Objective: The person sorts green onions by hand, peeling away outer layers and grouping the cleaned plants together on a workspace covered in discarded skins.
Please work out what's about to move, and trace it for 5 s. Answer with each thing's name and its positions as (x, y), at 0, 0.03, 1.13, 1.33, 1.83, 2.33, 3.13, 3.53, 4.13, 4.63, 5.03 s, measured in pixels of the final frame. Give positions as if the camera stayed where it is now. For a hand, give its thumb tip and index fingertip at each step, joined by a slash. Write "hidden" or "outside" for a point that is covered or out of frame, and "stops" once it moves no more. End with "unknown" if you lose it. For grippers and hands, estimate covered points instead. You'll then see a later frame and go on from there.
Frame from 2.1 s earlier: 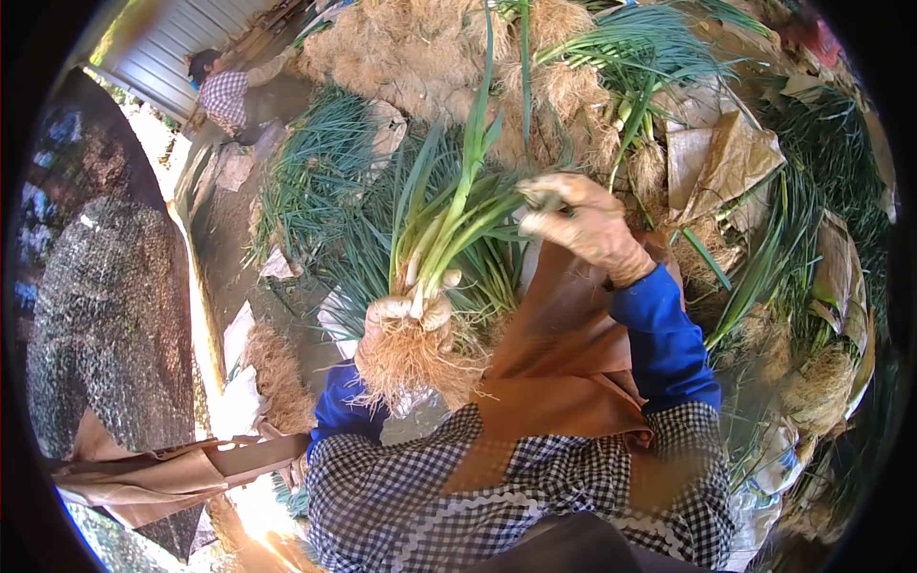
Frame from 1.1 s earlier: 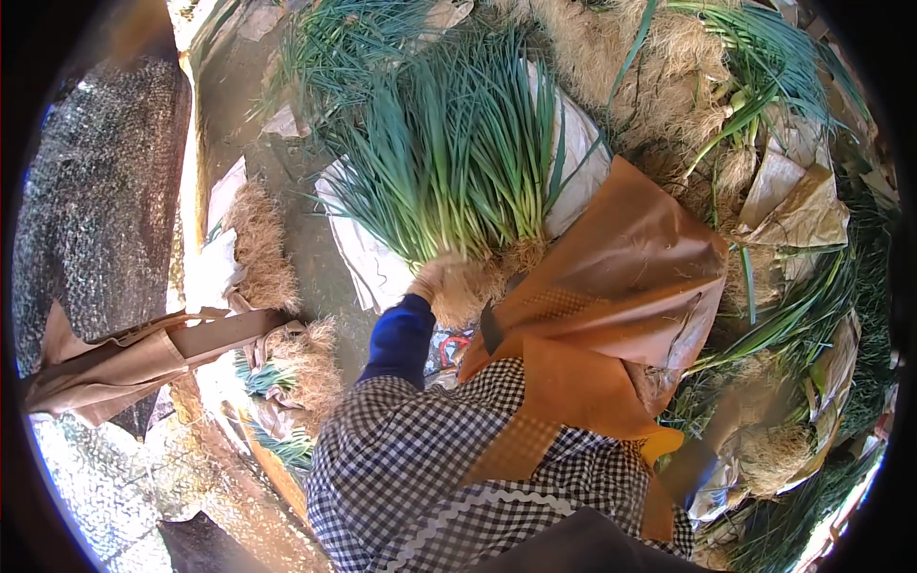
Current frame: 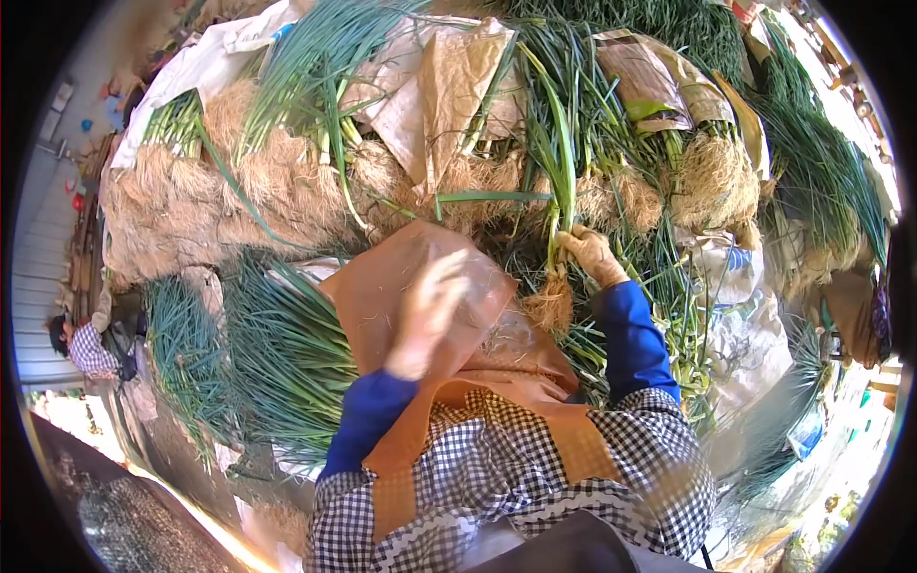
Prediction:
bunch of green onions: (562, 193) (560, 192) (560, 187) (569, 189) (558, 200) (562, 200) (557, 201) (542, 192) (560, 192) (569, 218) (551, 200)
left hand: (438, 287)/(436, 268) (478, 280)/(478, 262) (558, 286)/(552, 266) (563, 288)/(554, 264) (556, 284)/(558, 282) (562, 285)/(558, 282) (559, 282)/(560, 276) (521, 268)/(532, 275) (550, 273)/(554, 280) (554, 291)/(560, 288) (529, 267)/(534, 266)
right hand: (559, 240)/(565, 245) (560, 234)/(560, 242) (549, 224)/(563, 231) (567, 220)/(559, 220) (563, 275)/(575, 285) (561, 229)/(581, 236) (626, 298)/(631, 301) (541, 227)/(534, 246) (568, 212)/(571, 196) (607, 350)/(607, 343) (614, 372)/(618, 369)

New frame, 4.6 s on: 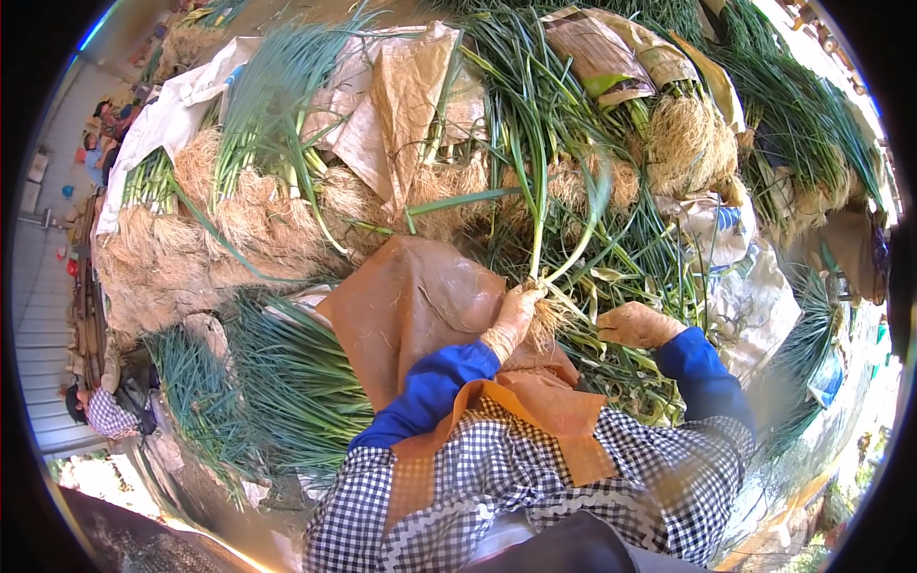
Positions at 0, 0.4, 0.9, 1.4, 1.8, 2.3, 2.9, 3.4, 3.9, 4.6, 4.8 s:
bunch of green onions: (542, 212) (521, 198) (514, 195) (475, 174) (439, 161) (401, 237) (461, 223) (461, 225) (460, 217) (472, 214) (467, 218)
left hand: (539, 287)/(544, 283) (510, 267)/(514, 266) (521, 265)/(524, 263) (493, 253)/(506, 239) (456, 241)/(462, 222) (499, 265)/(490, 264) (529, 273)/(526, 268) (512, 263)/(506, 258) (520, 266)/(509, 257) (521, 261)/(515, 254) (513, 263)/(503, 252)
right hand: (599, 338)/(599, 331) (611, 358)/(616, 354) (537, 329)/(537, 335) (586, 225)/(581, 230) (476, 143)/(473, 159) (511, 235)/(504, 233) (526, 199)/(510, 213) (541, 276)/(538, 284) (515, 208)/(529, 207) (622, 292)/(633, 295) (525, 269)/(525, 243)

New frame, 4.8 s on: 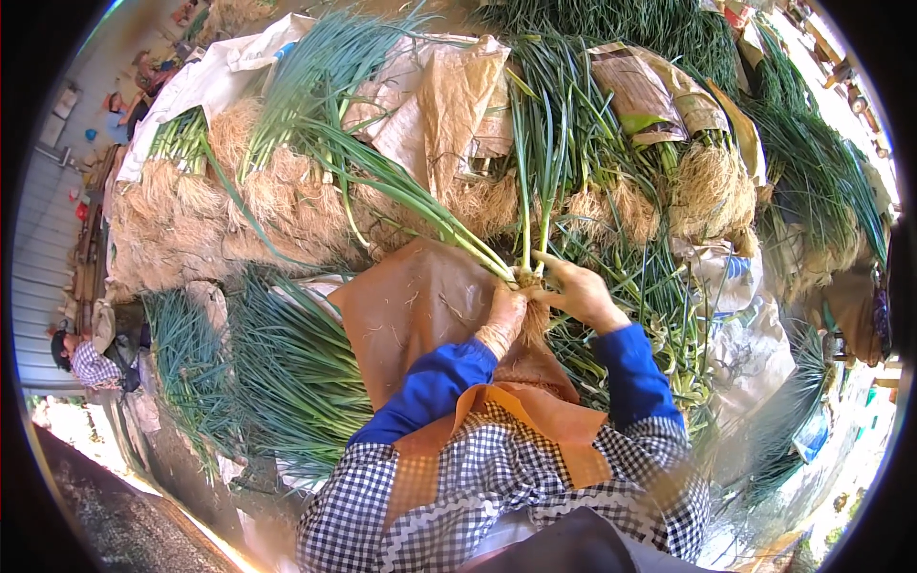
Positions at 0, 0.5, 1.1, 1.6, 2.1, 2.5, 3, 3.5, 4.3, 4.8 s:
bunch of green onions: (494, 232) (496, 223) (470, 214) (483, 238) (487, 240) (498, 232) (499, 231) (431, 193) (483, 231) (562, 264)
left hand: (531, 283)/(523, 270) (524, 267)/(530, 267) (505, 272)/(518, 257) (536, 295)/(538, 290) (526, 295)/(537, 293) (513, 291)/(518, 292) (523, 290)/(535, 269) (476, 248)/(482, 232) (532, 290)/(532, 280) (592, 327)/(595, 321)
right hand: (544, 290)/(547, 265) (566, 313)/(567, 310) (538, 201)/(545, 203) (555, 280)/(546, 270) (547, 239)/(551, 248) (555, 249)/(552, 247) (560, 291)/(561, 287) (614, 228)/(609, 222) (606, 277)/(605, 274) (628, 298)/(622, 298)

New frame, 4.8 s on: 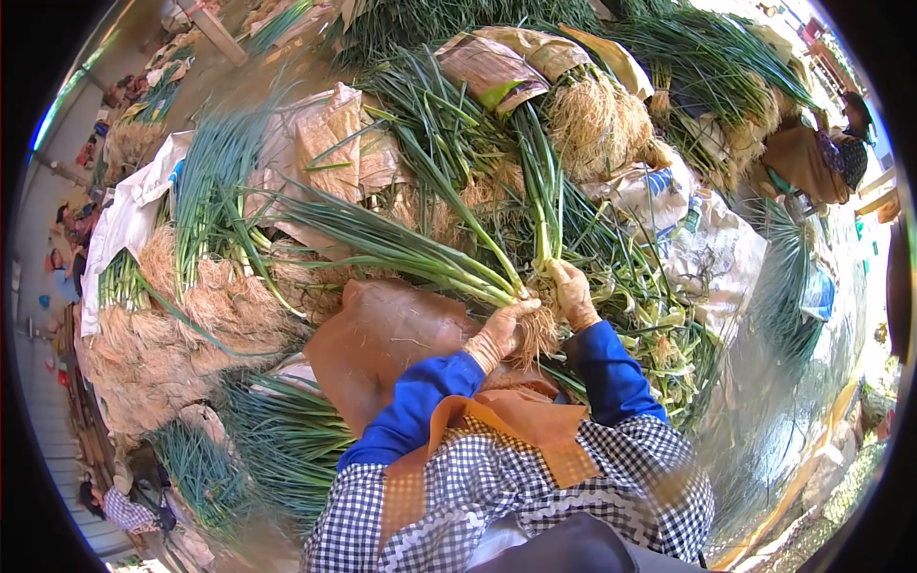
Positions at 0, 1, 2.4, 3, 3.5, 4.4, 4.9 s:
bunch of green onions: (473, 261) (474, 266) (472, 264) (464, 266) (471, 268) (457, 264) (446, 263)
left hand: (528, 304)/(528, 297) (507, 313)/(511, 306) (485, 317)/(499, 307) (488, 326)/(494, 317) (494, 321)/(498, 314) (478, 313)/(495, 301) (462, 312)/(485, 302)
right hand: (549, 262)/(544, 264) (507, 288)/(524, 295) (587, 255)/(593, 264) (500, 250)/(522, 249) (539, 248)/(547, 262) (516, 249)/(510, 224) (587, 392)/(582, 385)

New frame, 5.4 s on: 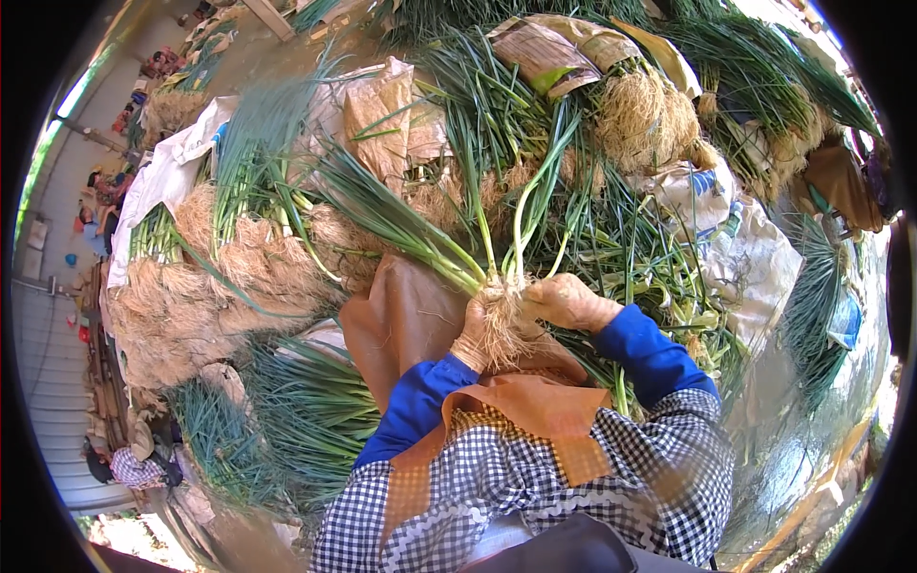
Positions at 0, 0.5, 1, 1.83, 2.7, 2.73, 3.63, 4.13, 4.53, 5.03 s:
bunch of green onions: (487, 241) (499, 241) (501, 241) (482, 240) (468, 259) (467, 260) (452, 271) (459, 281) (449, 270) (451, 268)
left hand: (501, 293)/(516, 282) (526, 305)/(530, 292) (536, 299)/(535, 292) (514, 278)/(517, 273) (500, 334)/(512, 318) (493, 334)/(506, 320) (457, 348)/(470, 344) (460, 354)/(482, 344) (451, 349)/(471, 338) (457, 329)/(477, 320)
right hand: (530, 302)/(536, 298) (569, 289)/(574, 290) (559, 229)/(556, 229) (575, 350)/(567, 347) (500, 266)/(498, 250) (491, 271)/(492, 255) (502, 286)/(497, 289) (556, 271)/(531, 263) (514, 235)/(506, 249) (589, 360)/(599, 355)

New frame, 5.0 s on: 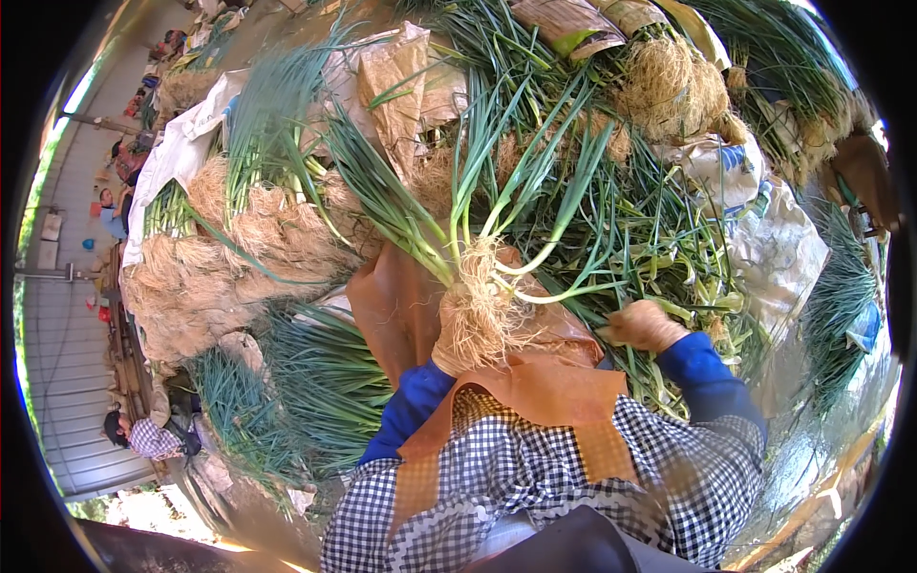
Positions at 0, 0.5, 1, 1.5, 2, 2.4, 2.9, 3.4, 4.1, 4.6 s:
bunch of green onions: (466, 232) (455, 248) (438, 276) (407, 285) (228, 291) (109, 398) (216, 493) (358, 430) (332, 419) (332, 419)
left hand: (470, 295)/(492, 286) (452, 311)/(479, 291) (416, 353)/(446, 334) (390, 347)/(425, 316) (185, 370)/(185, 323) (104, 469)/(90, 443) (229, 487)/(228, 470) (419, 391)/(426, 387) (410, 395)/(398, 388) (354, 391)/(358, 388)
right hand: (607, 333)/(618, 328) (530, 322)/(530, 313) (666, 311)/(662, 310) (509, 289)/(528, 274) (695, 204)/(703, 211) (624, 155)/(635, 156) (609, 121)/(612, 118) (517, 63)/(523, 60) (600, 152)/(606, 143) (601, 163)/(613, 156)

